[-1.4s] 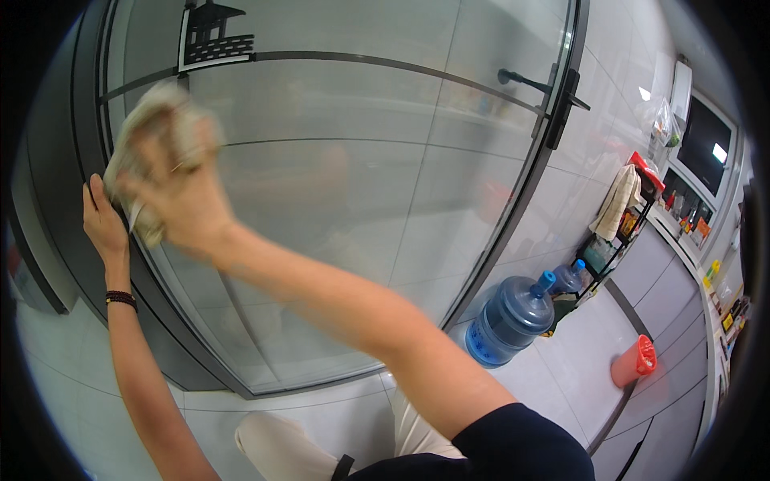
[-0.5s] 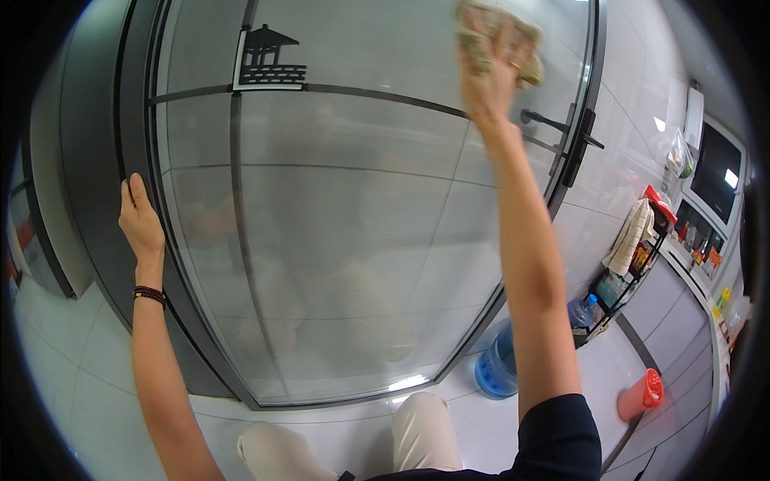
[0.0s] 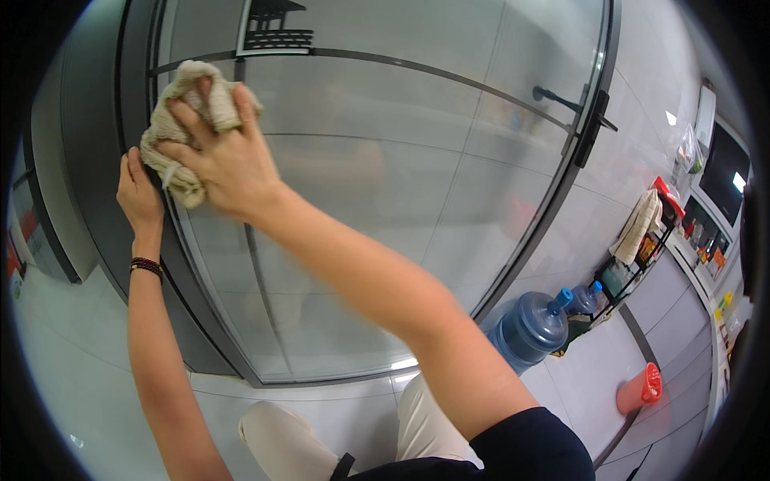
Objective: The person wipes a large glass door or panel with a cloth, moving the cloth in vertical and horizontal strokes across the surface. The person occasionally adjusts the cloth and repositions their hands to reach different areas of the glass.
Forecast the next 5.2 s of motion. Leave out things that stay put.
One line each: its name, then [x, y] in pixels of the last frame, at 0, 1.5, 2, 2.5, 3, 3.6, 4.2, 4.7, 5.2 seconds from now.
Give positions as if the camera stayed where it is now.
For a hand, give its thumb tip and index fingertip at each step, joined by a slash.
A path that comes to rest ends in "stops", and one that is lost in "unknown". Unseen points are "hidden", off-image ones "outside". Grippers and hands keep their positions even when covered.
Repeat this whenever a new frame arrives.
beige cleaning cloth: [192, 126] [557, 146] [296, 96] [567, 147] [562, 170] [192, 180] [562, 152] [530, 217] [535, 37]
left hand: [132, 153]/[139, 157] [127, 158]/[125, 151] [118, 160]/[115, 152] [112, 164]/[107, 155] [119, 160]/[115, 153] [124, 160]/[122, 150] [105, 167]/[99, 159] [110, 167]/[105, 161] [120, 166]/[117, 158]
right hand: [193, 170]/[166, 143] [528, 136]/[544, 118] [298, 132]/[272, 108] [544, 149]/[558, 128] [542, 170]/[552, 158] [196, 211]/[176, 185] [534, 157]/[550, 133] [503, 214]/[525, 196] [494, 24]/[518, 0]

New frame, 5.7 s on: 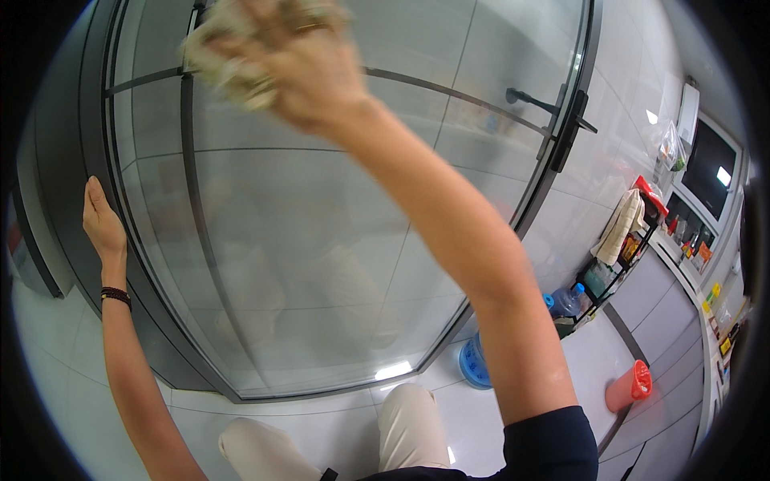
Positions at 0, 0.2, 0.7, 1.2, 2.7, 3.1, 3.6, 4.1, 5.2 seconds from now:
beige cleaning cloth: [259, 46] [508, 44] [548, 132] [286, 19] [181, 322] [231, 368] [144, 236] [462, 146] [458, 291]
left hand: [91, 184]/[91, 175] [92, 184]/[91, 177] [99, 179]/[108, 181] [98, 181]/[99, 172] [145, 363]/[170, 336] [194, 378]/[208, 363] [182, 250]/[143, 234] [476, 192]/[485, 160] [442, 297]/[459, 289]
right hand: [240, 69]/[212, 25] [473, 58]/[484, 25] [524, 112]/[545, 101] outside [185, 353]/[159, 333] [269, 399]/[237, 374] [522, 244]/[514, 239] [517, 241]/[501, 255] [511, 245]/[488, 243]

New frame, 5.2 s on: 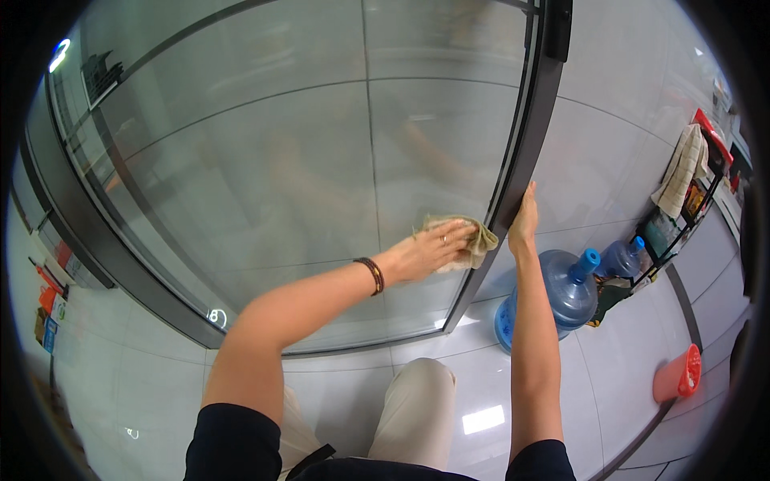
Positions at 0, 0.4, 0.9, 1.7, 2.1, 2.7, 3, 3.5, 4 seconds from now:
beige cleaning cloth: [460, 242] [524, 56] [458, 183] [404, 254] [496, 108] [336, 88] [332, 100] [286, 201] [240, 156]
left hand: [438, 249]/[462, 240] [541, 108]/[569, 81] [445, 195]/[481, 183] [384, 263]/[415, 253] [499, 148]/[524, 117] [345, 103]/[378, 62] [338, 139]/[360, 97] [284, 226]/[305, 200] [255, 197]/[254, 159]
right hand: [534, 181]/[506, 179] [536, 190]/[510, 189] [534, 191]/[513, 190] [538, 195]/[519, 201] [537, 196]/[518, 201] [536, 197]/[519, 203] [539, 198]/[523, 204] [544, 197]/[531, 197] [545, 194]/[531, 195]

